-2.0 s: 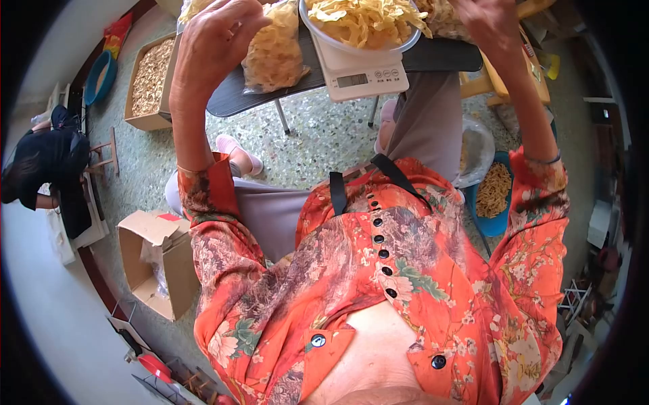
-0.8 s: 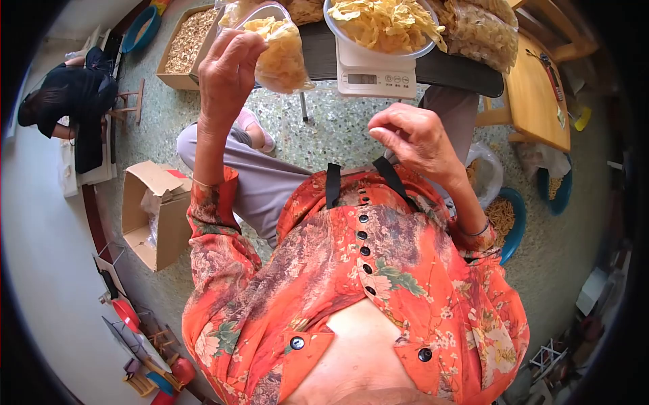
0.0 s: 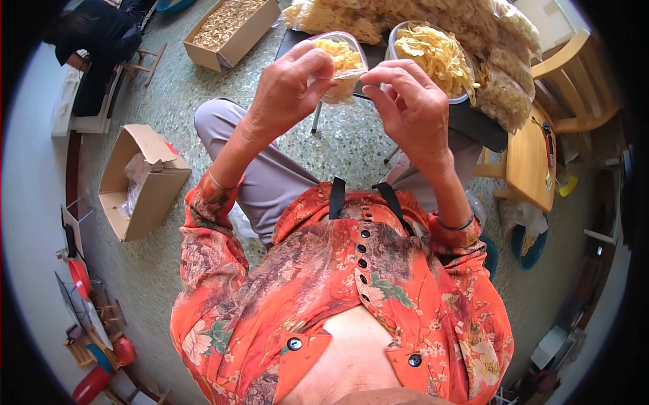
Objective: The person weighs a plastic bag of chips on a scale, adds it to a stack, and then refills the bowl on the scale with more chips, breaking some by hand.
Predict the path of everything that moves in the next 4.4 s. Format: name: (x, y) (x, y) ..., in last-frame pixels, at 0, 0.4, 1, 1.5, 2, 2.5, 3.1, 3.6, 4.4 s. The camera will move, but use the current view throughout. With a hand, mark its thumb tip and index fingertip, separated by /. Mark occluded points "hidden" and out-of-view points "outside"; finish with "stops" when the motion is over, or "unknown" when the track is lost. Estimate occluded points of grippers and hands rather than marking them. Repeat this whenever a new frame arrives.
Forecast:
clear zip bag of chips: (337, 69) (345, 73) (350, 88) (372, 154) (447, 69) (447, 86) (437, 76) (420, 76) (345, 92)
left hand: (334, 78)/(326, 72) (334, 87)/(328, 73) (344, 105)/(346, 62) (350, 160)/(343, 132) (440, 42)/(409, 28) (458, 62)/(445, 42) (462, 47)/(443, 36) (421, 61)/(411, 37) (349, 44)/(336, 35)
right hand: (369, 91)/(369, 77) (362, 79)/(360, 69) (356, 87)/(368, 71) (373, 129)/(390, 112) (481, 154)/(445, 75) (452, 110)/(445, 84) (430, 101)/(432, 74) (412, 104)/(420, 76) (352, 122)/(356, 86)

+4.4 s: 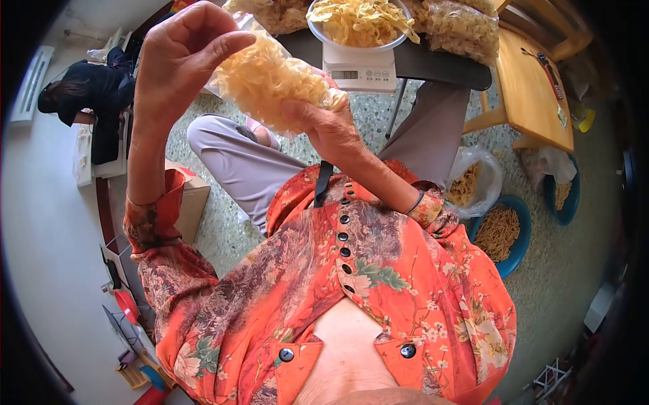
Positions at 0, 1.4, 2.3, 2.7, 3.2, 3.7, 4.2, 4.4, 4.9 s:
clear zip bag of chips: (269, 79) (257, 87) (368, 64) (426, 69) (447, 42) outside (454, 1) outside outside
left hand: (241, 39)/(232, 37) (211, 68)/(217, 55) (335, 42)/(345, 23) (438, 15)/(437, 3) outside outside outside outside outside
right hand: (288, 104)/(294, 69) (283, 116)/(289, 72) (351, 109)/outside (406, 66)/(403, 30) (485, 42)/(454, 11) outside outside outside outside

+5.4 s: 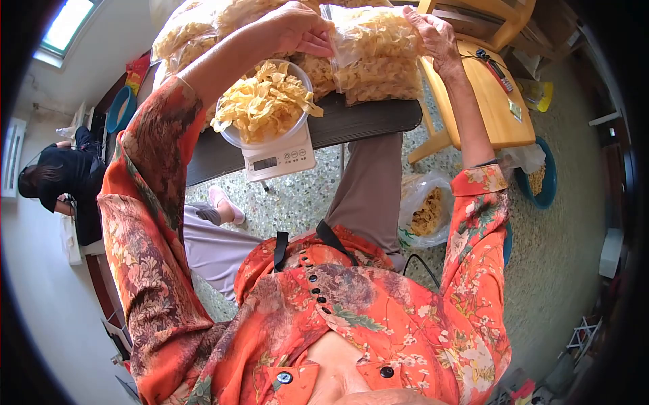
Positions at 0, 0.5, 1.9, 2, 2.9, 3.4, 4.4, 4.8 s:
clear zip bag of chips: (372, 35) (372, 39) (370, 18) (370, 17) (369, 16) (359, 16) stops
left hand: (330, 24)/(327, 31) (337, 30)/(331, 38) (332, 5)/(328, 13) (335, 6)/(330, 15) (335, 2)/(332, 18) outside/(328, 16) outside outside
right hand: (415, 17)/(408, 14) (406, 15)/(404, 28) outside/(410, 2) outside/(410, 4) outside/(411, 3) (357, 45)/outside (387, 21)/outside (389, 16)/outside

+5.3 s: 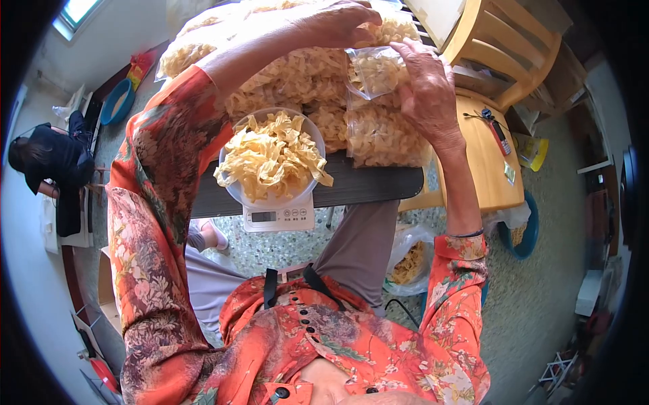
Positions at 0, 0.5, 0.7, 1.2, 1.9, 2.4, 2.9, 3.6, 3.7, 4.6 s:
clear zip bag of chips: (383, 71) (406, 75) (409, 77) (409, 74) (395, 73) (400, 73) (397, 74) (390, 76) (389, 77) (383, 94)
left hand: (374, 39)/(381, 22) (382, 91)/(410, 47) (376, 101)/(407, 57) (372, 77)/(407, 53) (359, 92)/(379, 60) (366, 70)/(371, 67) (361, 70)/(368, 66) (355, 79)/(379, 65) (354, 83)/(377, 69) (333, 68)/(349, 49)
right hand: (406, 80)/(395, 46) (452, 75)/(450, 61) (444, 74)/(437, 65) (414, 92)/(430, 64) (415, 87)/(429, 65) (418, 92)/(433, 68) (420, 91)/(429, 72) (396, 95)/(401, 75) (395, 96)/(399, 81) (434, 95)/(445, 83)

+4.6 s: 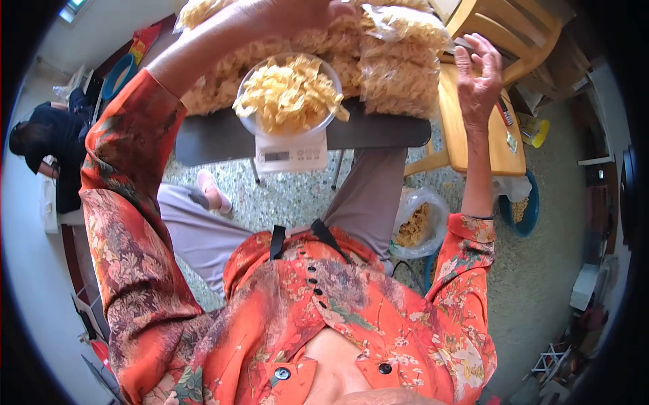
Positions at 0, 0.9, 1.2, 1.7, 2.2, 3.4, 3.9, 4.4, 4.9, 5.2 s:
thin yellow chip piece: hidden hidden hidden hidden hidden (375, 100) (356, 44) (332, 45) (303, 47) (282, 50)
left hand: (357, 10)/outside (281, 228)/(279, 219) (302, 211)/(307, 201) (296, 206)/(298, 199) (297, 210)/(298, 202) (297, 215)/(298, 207) (307, 226)/(310, 217) (254, 19)/(275, 13) (293, 37)/(308, 18) (292, 58)/(310, 54)
right hand: (458, 47)/(468, 38) (345, 196)/(346, 187) (354, 169)/(357, 157) (363, 86)/(365, 81) (340, 57)/(345, 54) (377, 97)/(385, 94) (366, 41)/(366, 38) (348, 22)/(348, 20) (363, 77)/(363, 70) (373, 125)/(374, 117)

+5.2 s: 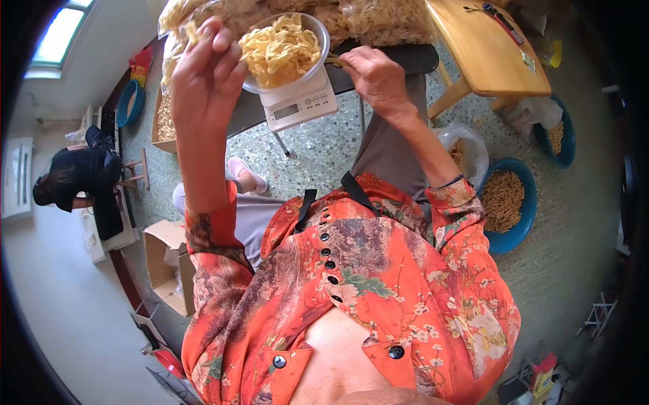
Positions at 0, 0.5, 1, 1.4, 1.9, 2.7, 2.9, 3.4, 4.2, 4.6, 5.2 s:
thin yellow chip piece: (191, 34) (221, 64) (263, 102) (255, 111) (224, 106) (227, 102) (228, 87) (246, 73) (252, 71) (250, 78) (208, 88)
small yellow chip piece: (338, 63) (339, 58) (341, 53) (270, 121) hidden hidden hidden hidden hidden hidden hidden
left hand: (203, 35)/(220, 23) (227, 75)/(243, 61) (266, 106)/(284, 99) (235, 115)/(266, 107) (221, 112)/(242, 110) (231, 94)/(239, 96) (231, 82)/(244, 82) (250, 70)/(262, 70) (257, 69)/(270, 66) (258, 72)/(271, 73) (217, 82)/(220, 73)
right hand: (347, 66)/(345, 57) (342, 62)/(337, 58) (351, 69)/(352, 63) (286, 128)/(289, 120) (260, 130)/(261, 118) (364, 41)/(347, 41) (366, 37)/(347, 35) (391, 28)/(361, 25) (392, 28)/(367, 24) (402, 28)/(381, 38) unknown

